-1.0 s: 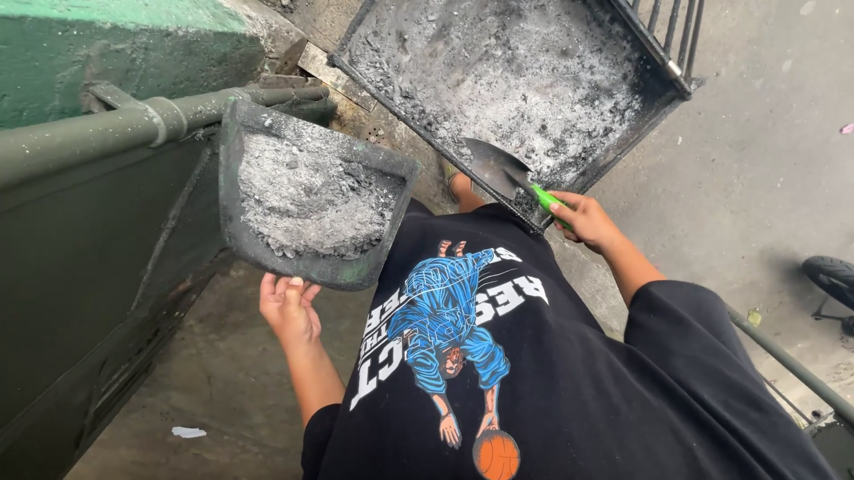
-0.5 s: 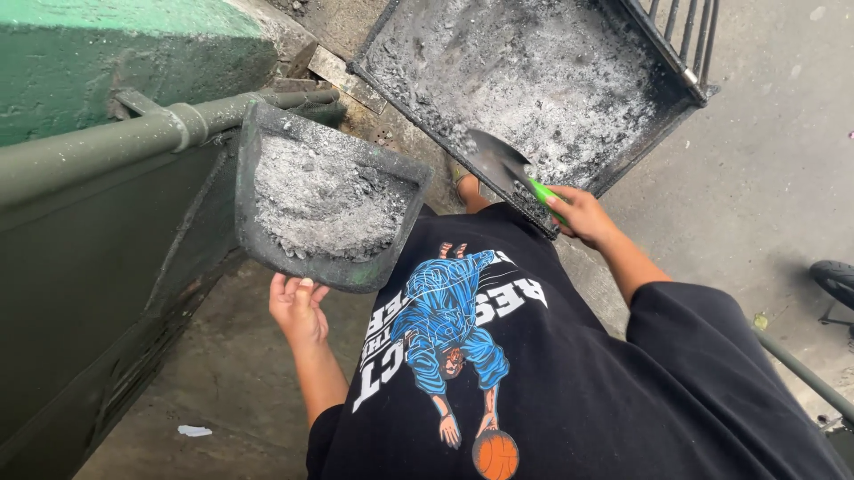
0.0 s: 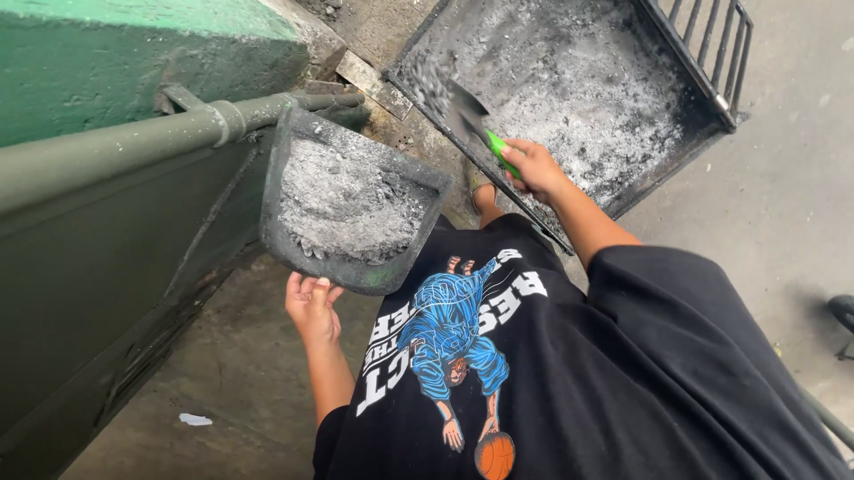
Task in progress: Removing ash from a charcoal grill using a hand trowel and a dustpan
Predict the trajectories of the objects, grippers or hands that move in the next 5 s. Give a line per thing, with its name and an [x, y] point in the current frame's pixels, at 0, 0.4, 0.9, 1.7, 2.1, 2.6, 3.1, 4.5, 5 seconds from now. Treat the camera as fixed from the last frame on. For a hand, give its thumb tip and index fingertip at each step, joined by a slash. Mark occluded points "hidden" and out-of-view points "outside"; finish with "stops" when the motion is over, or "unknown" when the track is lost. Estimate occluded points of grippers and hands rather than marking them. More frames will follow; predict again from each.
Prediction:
dark green dustpan: [351, 200] [351, 205] [372, 171] [411, 143] [365, 160] [332, 192] [333, 194] [346, 197] [347, 195]
hand trowel with green handle: [480, 129] [474, 114] [507, 106] [464, 144] [512, 55] [512, 71] [501, 134] [546, 150] [544, 155]
left hand: [322, 283]/[302, 268] [324, 284]/[302, 272] [340, 240]/[311, 233] [373, 203]/[346, 190] [337, 230]/[310, 222] [313, 269]/[296, 259] [315, 273]/[299, 262] [325, 278]/[307, 270] [326, 275]/[310, 267]
right hand: [506, 149]/[501, 142] [501, 136]/[495, 124] [541, 130]/[531, 117] [524, 176]/[515, 153] [537, 108]/[537, 80] [527, 128]/[531, 100] [518, 173]/[520, 150] [562, 191]/[563, 171] [561, 196]/[563, 175]

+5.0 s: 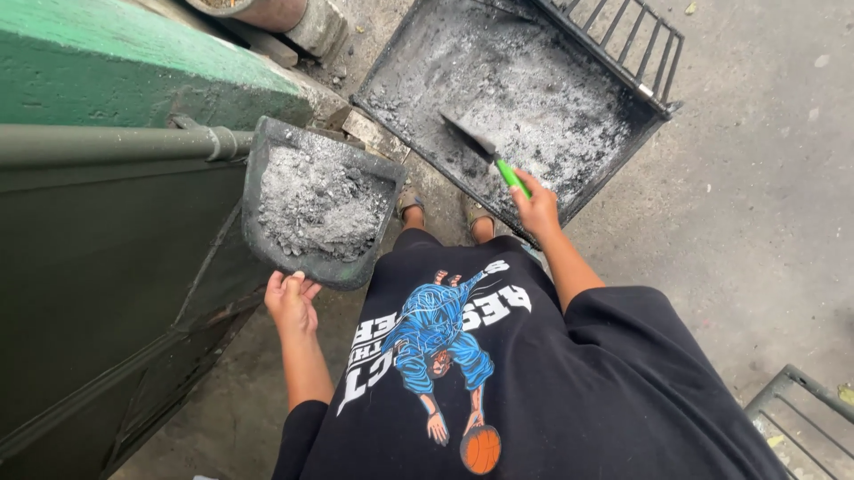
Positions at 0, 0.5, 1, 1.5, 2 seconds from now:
hand trowel with green handle: [490, 155] [484, 160] [480, 171] [444, 146] [433, 126]
right hand: [511, 190]/[511, 171] [504, 195]/[503, 179] [507, 201]/[505, 185] [470, 164]/[467, 158] [465, 139]/[458, 130]

